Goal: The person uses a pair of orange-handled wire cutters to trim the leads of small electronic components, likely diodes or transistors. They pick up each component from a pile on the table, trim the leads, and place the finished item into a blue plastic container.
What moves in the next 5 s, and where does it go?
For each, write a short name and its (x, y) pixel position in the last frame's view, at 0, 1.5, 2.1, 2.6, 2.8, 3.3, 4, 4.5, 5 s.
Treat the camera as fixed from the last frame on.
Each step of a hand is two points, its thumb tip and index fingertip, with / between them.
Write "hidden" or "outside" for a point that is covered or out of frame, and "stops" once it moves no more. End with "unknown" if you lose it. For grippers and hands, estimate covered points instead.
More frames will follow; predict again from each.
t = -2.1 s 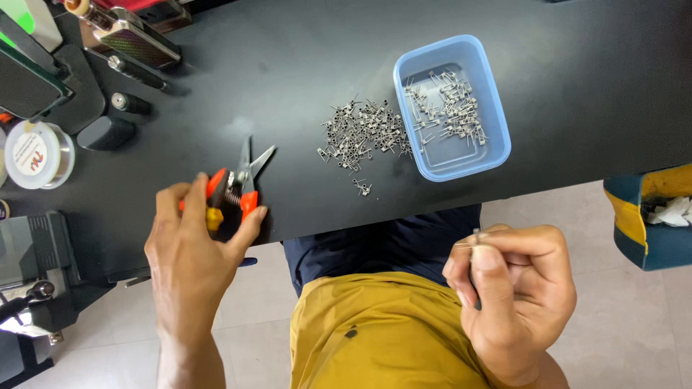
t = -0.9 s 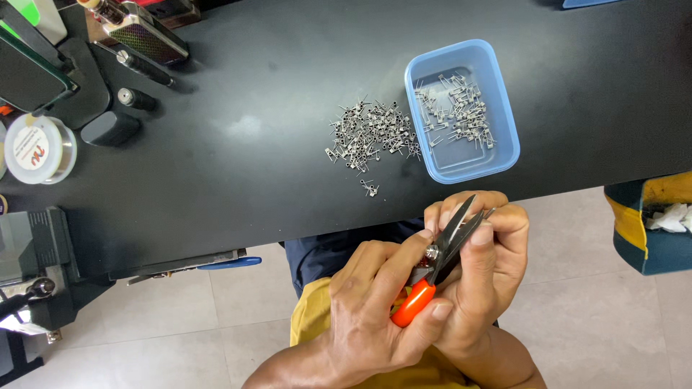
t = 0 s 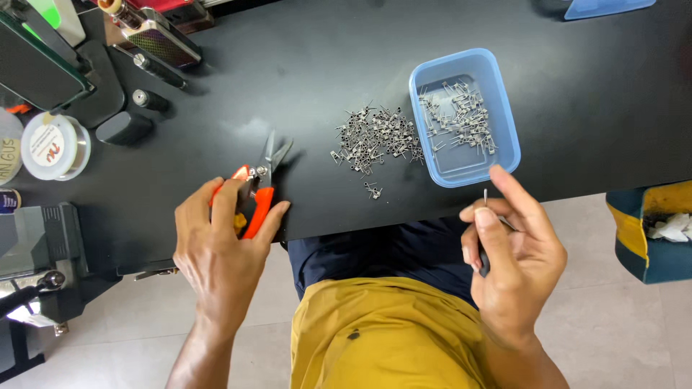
yellow-handled flat pliers: (241, 216) (330, 230) (342, 233) (371, 245) (375, 260) (371, 262) (388, 258) (387, 261) (378, 268)
black-handled metal rod tool: (484, 246) (411, 234) (441, 231) (444, 239) (448, 248) (445, 269) (438, 250) (447, 266) (440, 262)
small wire coil with leads: hidden (375, 222) (402, 209) (411, 214) (417, 224) (417, 235) (424, 234) (430, 238) (431, 248)
left hand: (281, 199)/(241, 180) (367, 225)/(369, 221) (364, 230)/(366, 212) (374, 246)/(381, 205) (377, 260)/(385, 219) (378, 255)/(390, 223) (378, 251)/(398, 222) (373, 255)/(396, 225) (361, 258)/(389, 234)
right hand: (483, 210)/(497, 171) (390, 231)/(386, 223) (406, 211)/(409, 203) (415, 221)/(430, 210) (424, 232)/(437, 220) (431, 239)/(426, 241) (434, 242)/(432, 238) (440, 236)/(434, 242) (443, 250)/(440, 250)

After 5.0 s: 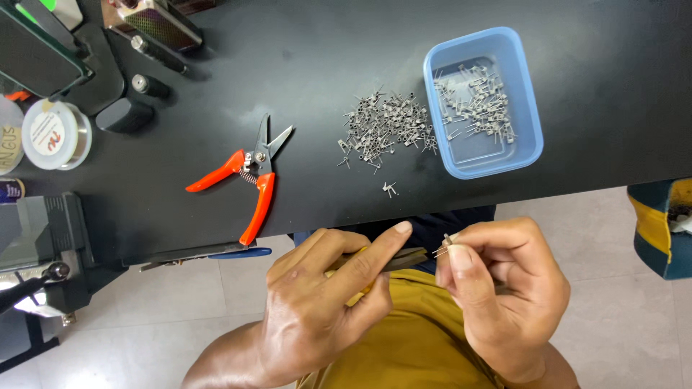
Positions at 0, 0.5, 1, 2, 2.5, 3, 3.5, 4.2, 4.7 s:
yellow-handled flat pliers: (389, 265) (375, 199) (351, 187) (380, 238) (384, 262) (386, 251) (407, 256) (399, 258) (402, 262)
black-handled metal rod tool: (455, 259) (452, 220) (425, 227) (462, 246) (470, 255) (453, 243) (453, 249) (473, 264) (464, 258)
small wire coil with leads: hidden hidden hidden (414, 208) (435, 225) (441, 224) (441, 236) (456, 234) (454, 240)
left hand: (371, 254)/(402, 230) (380, 192)/(379, 184) (335, 191)/(344, 177) (380, 240)/(396, 199) (391, 261)/(407, 223) (385, 253)/(397, 218) (395, 251)/(418, 222) (382, 249)/(411, 224) (379, 251)/(412, 226)
right hand: (458, 247)/(455, 247) (442, 212)/(436, 181) (410, 215)/(394, 204) (426, 216)/(430, 210) (445, 233)/(453, 221) (453, 239)/(443, 224) (451, 245)/(450, 237) (467, 231)/(459, 237) (465, 243)/(468, 240)

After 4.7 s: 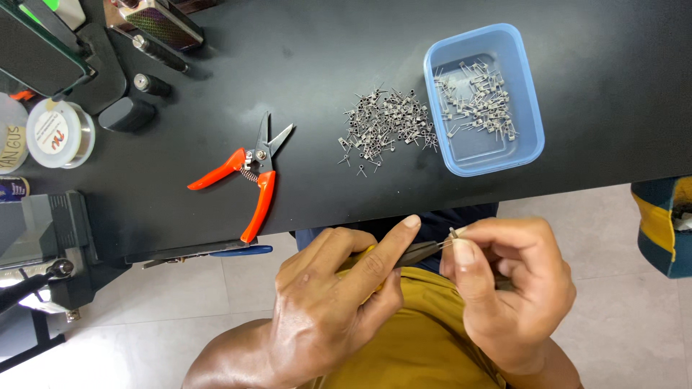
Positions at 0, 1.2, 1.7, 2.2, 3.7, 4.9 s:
yellow-handled flat pliers: (400, 260) (352, 217) (383, 241) (389, 264) (407, 263) (345, 200)
black-handled metal rod tool: (462, 256) (443, 234) (466, 247) (471, 247) (472, 270) (450, 207)
small wire coil with leads: hidden (395, 213) (422, 211) (445, 232) (455, 241) hidden
left hand: (377, 250)/(410, 224) (383, 212)/(386, 212) (385, 242)/(398, 203) (387, 256)/(407, 225) (396, 256)/(423, 229) (345, 204)/(362, 173)
right hand: (463, 241)/(466, 238) (402, 219)/(400, 200) (428, 217)/(435, 210) (454, 239)/(452, 229) (468, 237)/(458, 249) (443, 203)/(434, 175)

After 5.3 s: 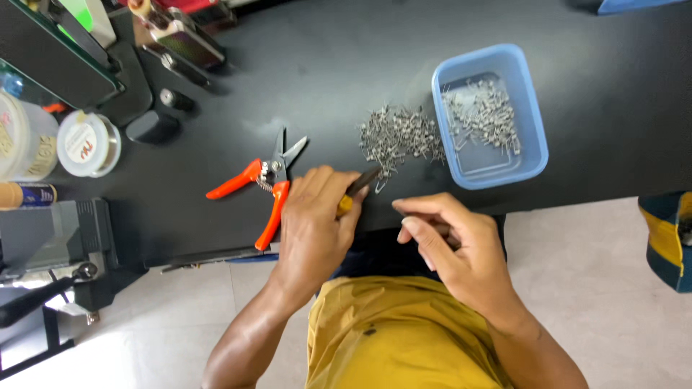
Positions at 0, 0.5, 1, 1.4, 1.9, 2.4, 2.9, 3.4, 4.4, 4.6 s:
yellow-handled flat pliers: (350, 197) (343, 199) (354, 231) (386, 250) (389, 271) (394, 259) (413, 261) (409, 267) (369, 199) (363, 219)
black-handled metal rod tool: (432, 230) (415, 229) (447, 249) (468, 260) (475, 263) (461, 248) (461, 255) (474, 272) (465, 224) (435, 240)
small wire coil with leads: hidden hidden (400, 231) (423, 220) (437, 236) (448, 225) (451, 240) (456, 245) hidden hidden
left hand: (363, 189)/(357, 185) (346, 191)/(346, 188) (387, 230)/(396, 224) (391, 250)/(404, 211) (395, 264)/(409, 230) (399, 257)/(404, 220) (406, 259)/(425, 225) (397, 263)/(422, 235) (378, 191)/(368, 190) (388, 206)/(383, 203)
right hand: (409, 222)/(395, 208) (398, 223)/(384, 209) (411, 233)/(405, 219) (431, 228)/(436, 221) (450, 242)/(453, 230) (453, 242)/(448, 227) (462, 248)/(457, 242) (465, 237)/(461, 254) (459, 218)/(452, 181) (425, 222)/(403, 199)

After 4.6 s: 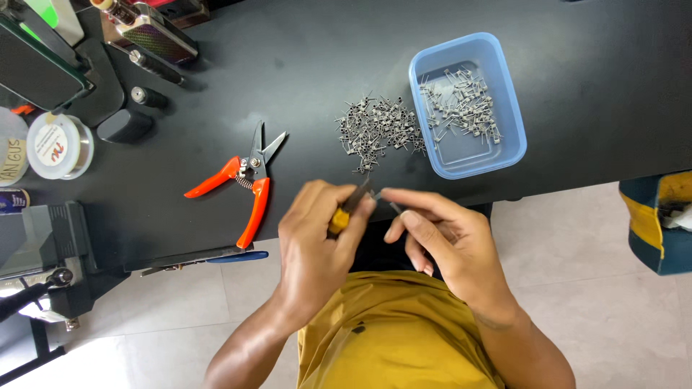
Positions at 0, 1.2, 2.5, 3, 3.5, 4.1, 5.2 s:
yellow-handled flat pliers: (344, 214) (383, 266) (389, 264) (384, 260) (381, 263) (344, 200) (353, 234)
black-handled metal rod tool: (417, 233) (461, 260) (450, 270) (449, 258) (455, 247) (449, 207) (444, 235)
small wire coil with leads: (375, 196) (427, 228) (433, 235) (437, 230) (449, 231) hidden hidden
left hand: (368, 200)/(363, 198) (385, 260)/(394, 224) (391, 259)/(408, 228) (379, 252)/(402, 221) (367, 256)/(393, 228) (343, 203)/(355, 176) (369, 234)/(373, 192)
right hand: (407, 215)/(385, 193) (437, 236)/(445, 226) (445, 240)/(441, 239) (447, 231)/(443, 235) (459, 237)/(457, 238) (444, 202)/(435, 170) (411, 208)/(408, 200)

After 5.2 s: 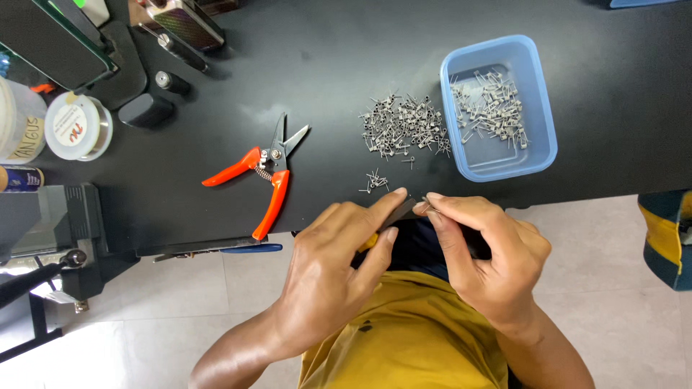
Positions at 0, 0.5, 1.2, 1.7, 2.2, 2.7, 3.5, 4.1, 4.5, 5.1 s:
yellow-handled flat pliers: (377, 232) (394, 240) (394, 259) (398, 254) (410, 255) (408, 257) (351, 200) (356, 241) (387, 246) (392, 267)
black-handled metal rod tool: (470, 239) (473, 251) (475, 270) (464, 239) (472, 272) (465, 254) (502, 204) (429, 253) (470, 259) (477, 267)
small wire coil with leads: (426, 204) (432, 210) (447, 235) (457, 216) (454, 238) (454, 233) hidden hidden hidden hidden
small wire coil with leads: hidden hidden hidden hidden hidden hidden hidden (401, 238) (425, 219) (440, 235)
left hand: (393, 233)/(400, 191) (396, 240)/(412, 201) (400, 254)/(421, 221) (397, 253)/(413, 218) (391, 248)/(428, 223) (386, 246)/(420, 220) (368, 194)/(358, 184) (395, 238)/(393, 242) (398, 244)/(412, 206) (400, 264)/(412, 227)
right hand: (437, 209)/(435, 201) (442, 215)/(446, 211) (463, 237)/(456, 242) (475, 231)/(464, 219) (468, 244)/(462, 238) (463, 234)/(463, 236) (508, 192)/(516, 147) (411, 244)/(404, 232) (437, 227)/(439, 218) (452, 243)/(455, 232)

